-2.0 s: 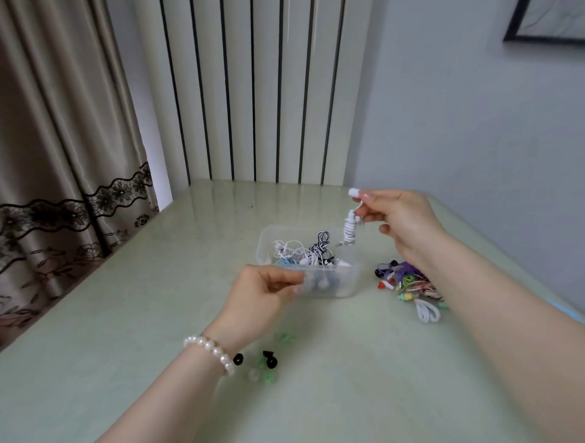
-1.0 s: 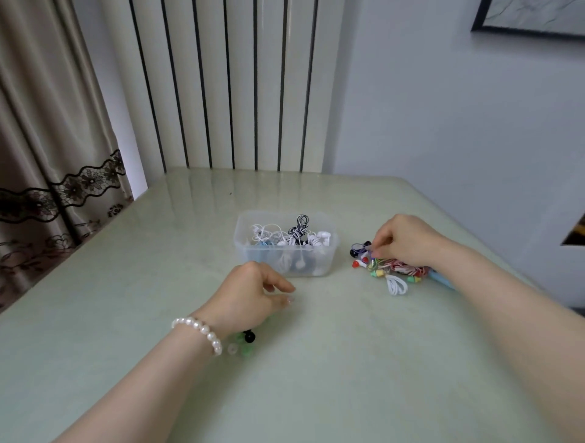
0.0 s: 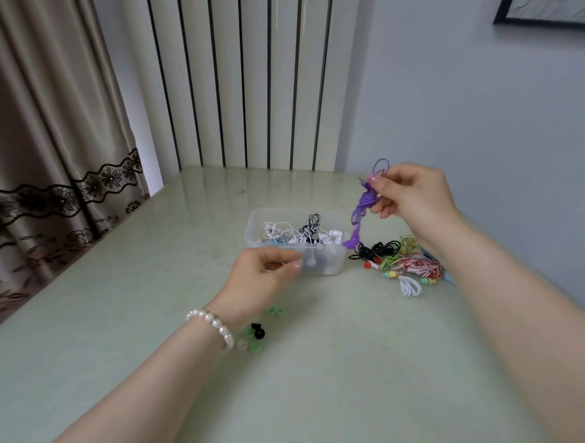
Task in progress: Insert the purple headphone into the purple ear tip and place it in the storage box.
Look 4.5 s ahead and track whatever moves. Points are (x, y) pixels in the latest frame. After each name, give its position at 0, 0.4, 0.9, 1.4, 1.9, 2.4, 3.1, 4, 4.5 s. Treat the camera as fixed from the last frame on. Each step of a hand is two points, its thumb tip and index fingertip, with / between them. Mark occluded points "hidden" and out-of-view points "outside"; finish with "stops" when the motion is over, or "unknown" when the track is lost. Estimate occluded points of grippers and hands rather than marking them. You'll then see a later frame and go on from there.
purple earphones: (366, 202) (315, 233) (340, 286) (336, 302) (348, 292) (342, 300) (342, 301) (324, 306) (322, 307)
translucent ear tip: hidden hidden hidden hidden (257, 312) (256, 311) (302, 270) (308, 269) (308, 270)
left hand: (302, 262)/(305, 259) (284, 241)/(300, 242) (313, 281)/(322, 271) (304, 289)/(308, 259) (251, 263)/(255, 256) (260, 305)/(264, 299) (302, 277)/(299, 266) (306, 275)/(313, 271) (305, 275)/(312, 272)
right hand: (370, 178)/(370, 183) (335, 227)/(330, 219) (326, 271)/(329, 274) (302, 284)/(294, 277) (324, 267)/(322, 252) (319, 269)/(313, 270) (318, 265)/(313, 265) stops

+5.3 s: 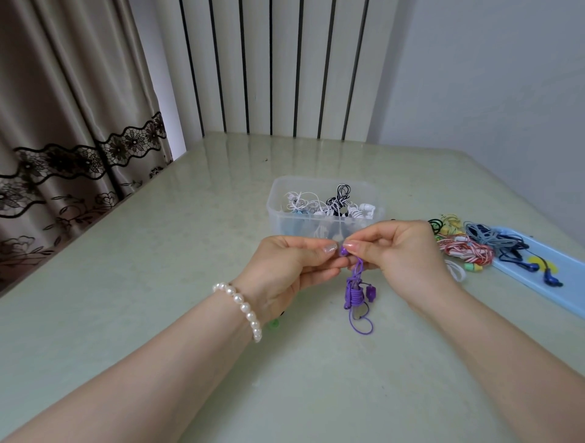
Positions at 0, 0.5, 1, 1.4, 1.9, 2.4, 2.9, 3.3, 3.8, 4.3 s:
purple earphones: (356, 291) (361, 291) (359, 293) (360, 290) (359, 285) (364, 285) (368, 287) (357, 287) (355, 284) (346, 283)
translucent ear tip: (338, 248) hidden hidden hidden hidden (349, 232) (347, 233) (346, 234) hidden hidden
left hand: (335, 254)/(343, 251) (337, 251)/(345, 248) (334, 252)/(343, 245) (337, 251)/(346, 240) (340, 246)/(351, 233) (339, 241)/(344, 238) (348, 243)/(350, 242) (343, 239)/(354, 238) (340, 250)/(345, 237) (333, 237)/(342, 239)
right hand: (343, 246)/(343, 245) (347, 237)/(346, 241) (346, 241)/(343, 243) (349, 237)/(345, 238) (352, 232)/(341, 229) (353, 227)/(347, 227) (348, 232)/(344, 234) (348, 230)/(343, 223) (345, 238)/(337, 223) (370, 275)/(340, 259)

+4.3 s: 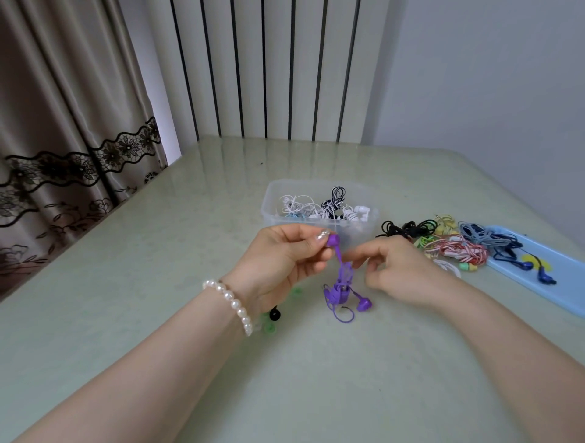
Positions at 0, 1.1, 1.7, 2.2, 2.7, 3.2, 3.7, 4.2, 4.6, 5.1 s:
purple earphones: (342, 286) (362, 274) (364, 263) (358, 266) (354, 265) (362, 270) (359, 277) (360, 279) stops
translucent ear tip: hidden hidden hidden hidden (266, 285) (326, 247) (335, 249) stops
left hand: (328, 240)/(337, 242) (332, 249)/(338, 253) (318, 241)/(327, 245) (270, 270)/(274, 263) (265, 286)/(267, 278) (321, 252)/(322, 247) (331, 257)/(334, 251) (331, 255)/(339, 253) (331, 255)/(340, 253) (336, 258)/(350, 257)
right hand: (366, 278)/(335, 262) (376, 270)/(377, 255) (379, 227)/(366, 235) (369, 226)/(356, 226) (367, 228)/(353, 228) (357, 240)/(352, 232) (343, 250)/(340, 238) (341, 252)/(338, 245) stops

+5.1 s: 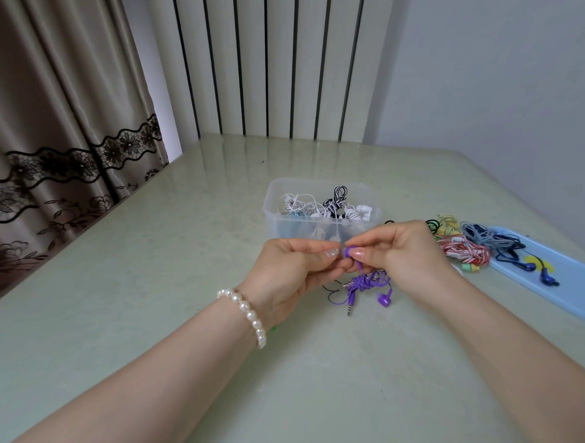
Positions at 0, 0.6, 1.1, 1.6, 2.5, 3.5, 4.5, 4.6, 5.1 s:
purple earphones: (365, 280) (360, 274) (358, 269) (359, 272) (354, 275) (363, 262) (371, 266) (371, 269) (340, 153)
translucent ear tip: (340, 252) hidden hidden (348, 237) hidden hidden (346, 240) (349, 234) (350, 117)
left hand: (338, 258)/(352, 257) (340, 247)/(349, 243) (336, 242)/(345, 236) (343, 244)/(346, 241) (341, 236)/(345, 226) (336, 237)/(353, 240) (336, 247)/(344, 235) (327, 240)/(338, 234) (295, 241)/(300, 243)
right hand: (346, 254)/(343, 247) (346, 239)/(346, 239) (348, 238)/(340, 232) (357, 243)/(342, 235) (346, 240)/(340, 239) (343, 231)/(336, 244) (347, 232)/(342, 245) (353, 229)/(342, 239) (352, 117)/(347, 118)

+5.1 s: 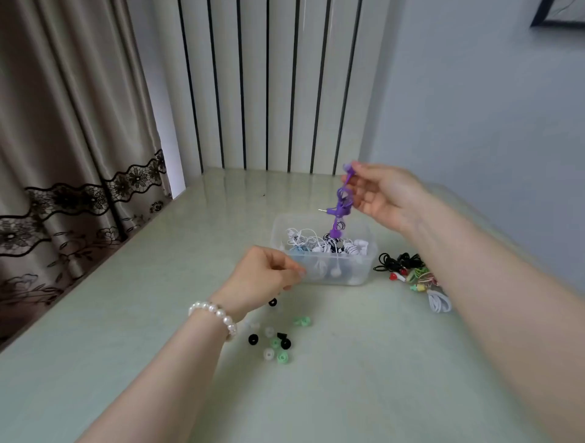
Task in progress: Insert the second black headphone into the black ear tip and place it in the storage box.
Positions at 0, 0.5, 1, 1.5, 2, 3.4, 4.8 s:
purple earphones: (343, 204) (325, 243) (321, 248) stops
black earphones: (399, 263) (399, 263) (401, 264) (419, 214) (364, 276) (383, 326) (372, 328)
left hand: (301, 274)/(307, 277) (304, 286)/(306, 287) (309, 294)/(312, 292) (314, 280)/(315, 284) (332, 269)/(354, 269) (342, 290)/(342, 293) (278, 301)/(281, 291)
right hand: (349, 167)/(345, 168) (332, 219)/(340, 222) (388, 266)/(389, 250) (402, 190)/(401, 197) (350, 264)/(354, 254) (349, 283)/(341, 298) (360, 284)/(354, 286)

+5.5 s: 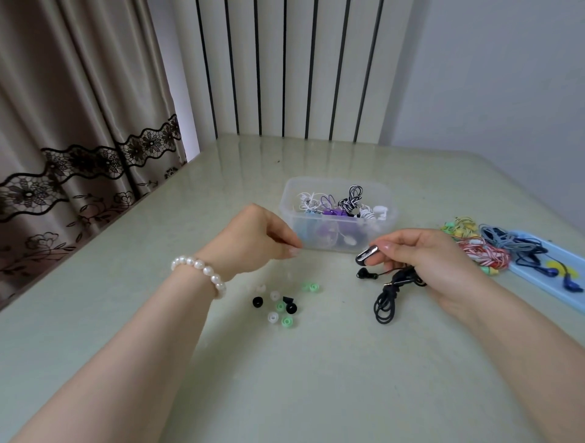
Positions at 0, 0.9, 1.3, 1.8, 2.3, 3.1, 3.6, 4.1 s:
black earphones: (388, 290) (386, 291) (387, 286) (385, 284) (378, 285) (375, 287) (388, 286) (386, 283)
black ear tip: hidden (357, 251) (354, 246) (356, 246) (357, 247) (354, 240) (363, 238) (364, 235)
left hand: (297, 254)/(301, 246) (351, 256)/(358, 249) (349, 256)/(358, 242) (349, 251)/(362, 246) (354, 254)/(363, 249) (351, 249)/(357, 240) stops
right hand: (376, 245)/(367, 246) (361, 248)/(361, 255) (374, 229)/(372, 237) (364, 238)/(367, 236) (359, 241)/(365, 244) (354, 237)/(358, 245) (367, 231)/(372, 234) (369, 231)/(374, 234)

